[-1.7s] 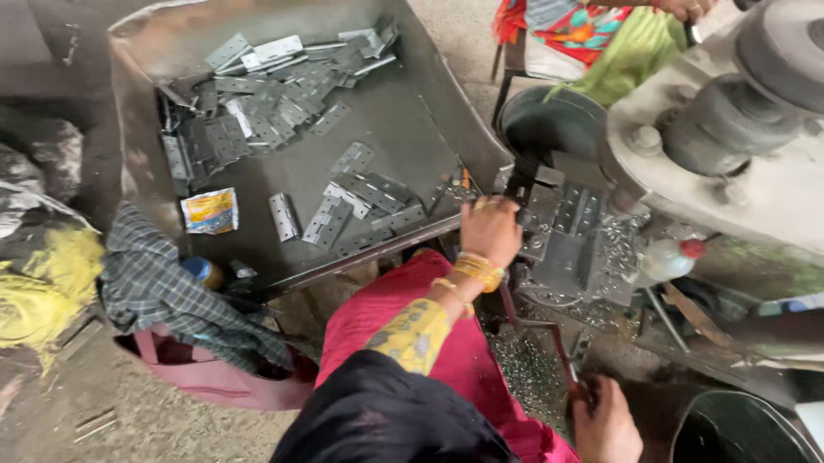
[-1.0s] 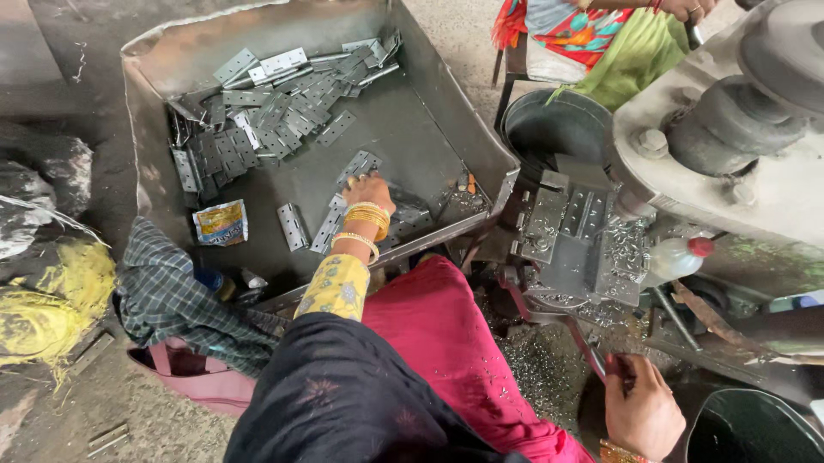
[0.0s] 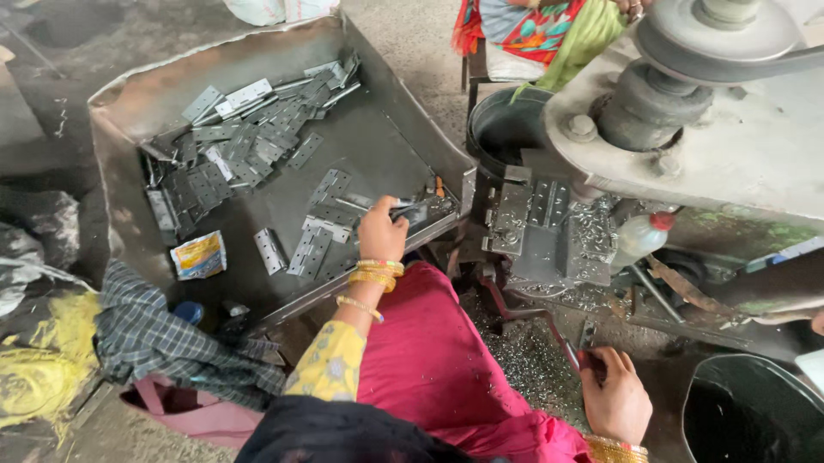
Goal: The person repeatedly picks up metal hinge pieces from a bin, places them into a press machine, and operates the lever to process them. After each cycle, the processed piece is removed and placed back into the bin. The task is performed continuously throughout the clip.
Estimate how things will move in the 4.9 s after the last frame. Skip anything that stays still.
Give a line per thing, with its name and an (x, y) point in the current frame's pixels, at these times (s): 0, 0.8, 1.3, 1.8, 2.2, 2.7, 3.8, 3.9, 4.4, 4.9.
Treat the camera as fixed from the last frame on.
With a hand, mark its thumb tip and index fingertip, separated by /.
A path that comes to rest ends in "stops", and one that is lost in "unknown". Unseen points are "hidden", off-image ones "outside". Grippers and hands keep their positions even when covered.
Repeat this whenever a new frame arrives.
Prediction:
red metal press lever: (563, 345) (553, 339) (546, 338) (549, 339) (551, 329) (550, 336) (560, 316) (562, 311) (552, 339) (550, 344)
steel hinge: (409, 210) (531, 221) (527, 216) (530, 211) (529, 194) (533, 199) (535, 243) (523, 243) (536, 219) (531, 206)
left hand: (403, 217)/(396, 202) (528, 242)/(521, 230) (530, 247)/(520, 228) (530, 234)/(523, 222) (522, 229)/(519, 215) (519, 249)/(521, 226) (533, 251)/(530, 243) (515, 271)/(518, 259) (526, 247)/(522, 239) (522, 241)/(521, 241)
right hand: (583, 358)/(591, 352) (550, 353)/(565, 359) (547, 358)/(557, 359) (546, 360)/(558, 363) (551, 355)/(568, 364) (556, 360)/(561, 359) (585, 322)/(595, 304) (583, 315)/(595, 300) (547, 359)/(558, 365) (543, 362)/(559, 376)

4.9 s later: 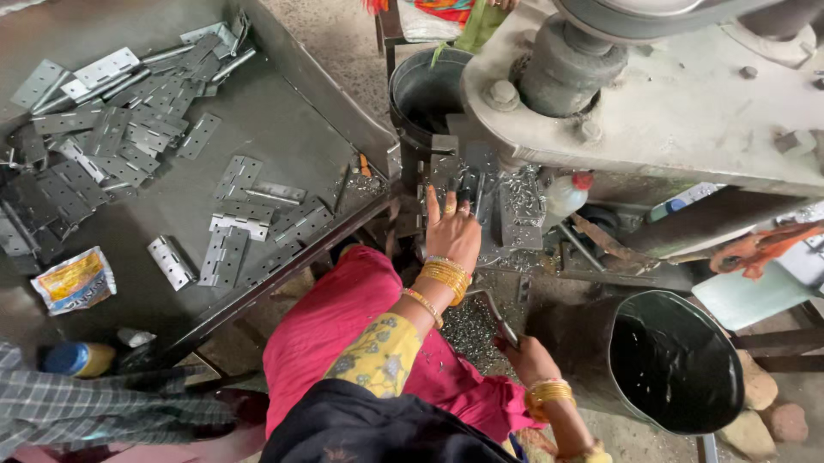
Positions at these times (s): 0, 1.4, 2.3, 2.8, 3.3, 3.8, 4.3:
red metal press lever: (502, 323) (513, 292) (506, 289) (508, 304) (503, 310) (497, 326) (513, 296)
steel hinge: (476, 189) (480, 160) (480, 160) (480, 160) hidden hidden hidden
steel hinge: (304, 221) (308, 203) (477, 208) (476, 191) (476, 169) (477, 168) (482, 236)
left hand: (470, 225)/(468, 225) (289, 211)/(280, 197) (473, 236)/(468, 228) (468, 237)/(467, 225) (471, 214)/(468, 202) (476, 200)/(473, 187) (479, 253)/(481, 242)
right hand: (496, 342)/(512, 353) (537, 292)/(550, 283) (522, 305)/(538, 292) (515, 331)/(531, 335) (507, 333)/(512, 333) (494, 334)/(509, 340) (529, 286)/(539, 281)

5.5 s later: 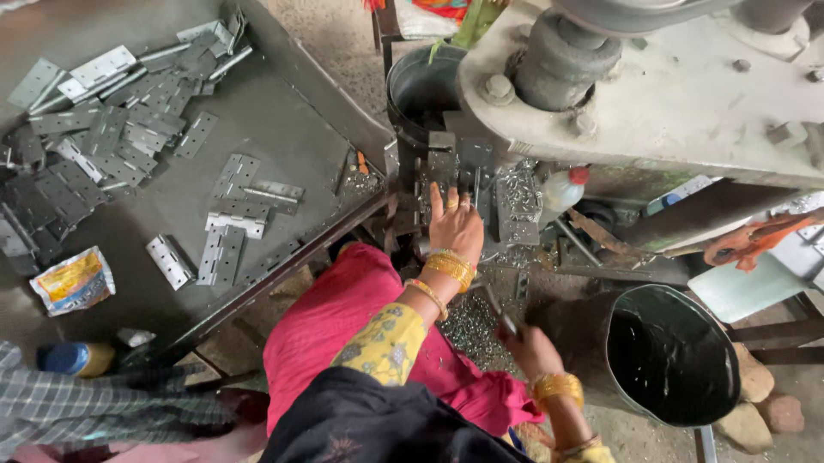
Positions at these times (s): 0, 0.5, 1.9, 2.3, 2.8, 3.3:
red metal press lever: (501, 315) (502, 322) (496, 296) (553, 304) stops
steel hinge: (474, 189) (476, 182) (481, 173) stops
steel hinge: (269, 261) (269, 261) (279, 231) (433, 235) (467, 258) (491, 238)
left hand: (471, 219)/(467, 211) (469, 210)/(463, 195) (269, 241)/(274, 222) (418, 246)/(417, 225) (456, 260)/(459, 251) (484, 239)/(480, 238)
right hand: (504, 335)/(512, 337) (500, 332)/(515, 339) (532, 285)/(540, 283) (467, 297)/(480, 264) (460, 292)/(479, 251) (500, 258)/(492, 243)

